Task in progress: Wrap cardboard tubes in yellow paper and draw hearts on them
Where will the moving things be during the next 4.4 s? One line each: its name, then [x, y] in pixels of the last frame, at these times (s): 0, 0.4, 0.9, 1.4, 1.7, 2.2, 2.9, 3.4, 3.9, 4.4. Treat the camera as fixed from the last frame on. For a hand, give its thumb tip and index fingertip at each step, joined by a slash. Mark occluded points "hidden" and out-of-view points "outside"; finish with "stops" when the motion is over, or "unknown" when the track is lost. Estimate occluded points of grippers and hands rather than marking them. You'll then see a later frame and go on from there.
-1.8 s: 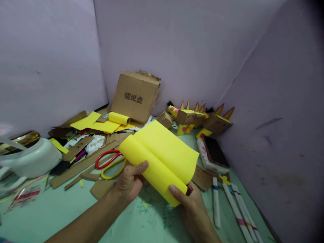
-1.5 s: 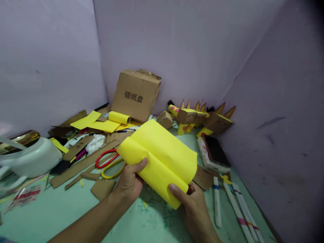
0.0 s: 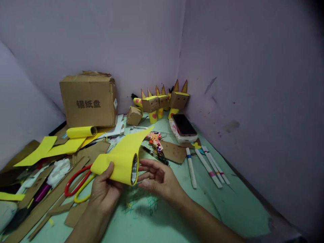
cardboard tube wrapped in yellow paper: [119, 162] [125, 166] [132, 173] [133, 167] [141, 160] [143, 156] [129, 157] [133, 164] stops
left hand: [114, 164]/[111, 154] [125, 167]/[120, 155] [122, 167]/[121, 159] [108, 160]/[110, 153] [94, 171]/[91, 163] unknown
right hand: [142, 185]/[141, 163] [141, 179]/[138, 166] [141, 179]/[143, 172] [144, 170]/[148, 160] [150, 165]/[156, 150] [150, 164]/[157, 149] [122, 207]/[123, 178] [156, 159]/[151, 160] [156, 156]/[155, 160] [157, 156]/[156, 160]

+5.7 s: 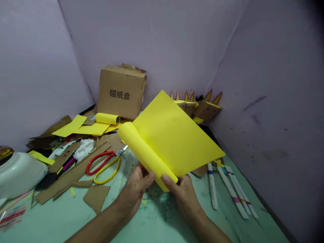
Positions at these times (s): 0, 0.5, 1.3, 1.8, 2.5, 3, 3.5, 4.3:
cardboard tube wrapped in yellow paper: [159, 145] [149, 155] [174, 149] [174, 149] [143, 165] [145, 161] [159, 156] [151, 154]
left hand: [155, 170]/[154, 154] [146, 167]/[145, 153] [103, 159]/[107, 155] [116, 158]/[117, 151] [152, 187]/[158, 183] [147, 182]/[158, 167] [155, 169]/[157, 155] [145, 179]/[159, 166]
right hand: [160, 175]/[158, 168] [161, 181]/[159, 170] [188, 161]/[188, 149] [188, 163]/[188, 150] [184, 166]/[185, 156] [184, 167]/[181, 161] [189, 166]/[185, 163] [186, 164]/[180, 165]

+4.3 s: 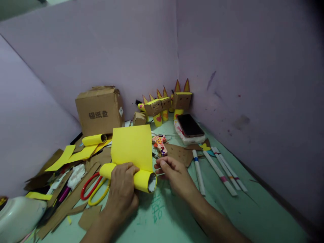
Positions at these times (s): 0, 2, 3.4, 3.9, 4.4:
cardboard tube wrapped in yellow paper: [131, 162] [137, 152] [128, 187] [126, 182] [128, 176]
left hand: [131, 187]/[139, 171] [112, 185]/[112, 184] [99, 200]/[89, 196] [117, 184]/[125, 179] [126, 147]/[125, 153]
right hand: [159, 161]/[156, 164] [155, 164]/[158, 163] [151, 186]/[155, 190] unknown

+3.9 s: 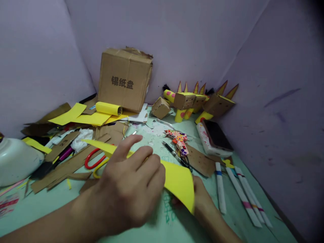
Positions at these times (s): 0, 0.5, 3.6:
cardboard tube wrapped in yellow paper: [167, 175] [149, 163] [196, 113]
scissors with red and yellow handles: [99, 160] [99, 160] [132, 166]
left hand: [156, 174]/[163, 170] [162, 131]/[155, 138] [143, 163]/[147, 159]

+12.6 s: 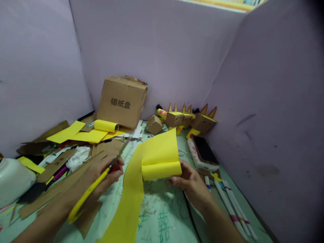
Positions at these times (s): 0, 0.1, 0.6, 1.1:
cardboard tube wrapped in yellow paper: [158, 163] [158, 163] [153, 156] [158, 158]
scissors with red and yellow handles: [104, 175] [115, 181] [142, 191] [146, 203]
left hand: [124, 170]/[122, 170] [131, 174]/[128, 176] [147, 192]/[149, 190] [146, 210]/[149, 209]
right hand: [171, 179]/[170, 162] [171, 179]/[170, 161] [166, 169]/[166, 160] [172, 165]/[174, 161]

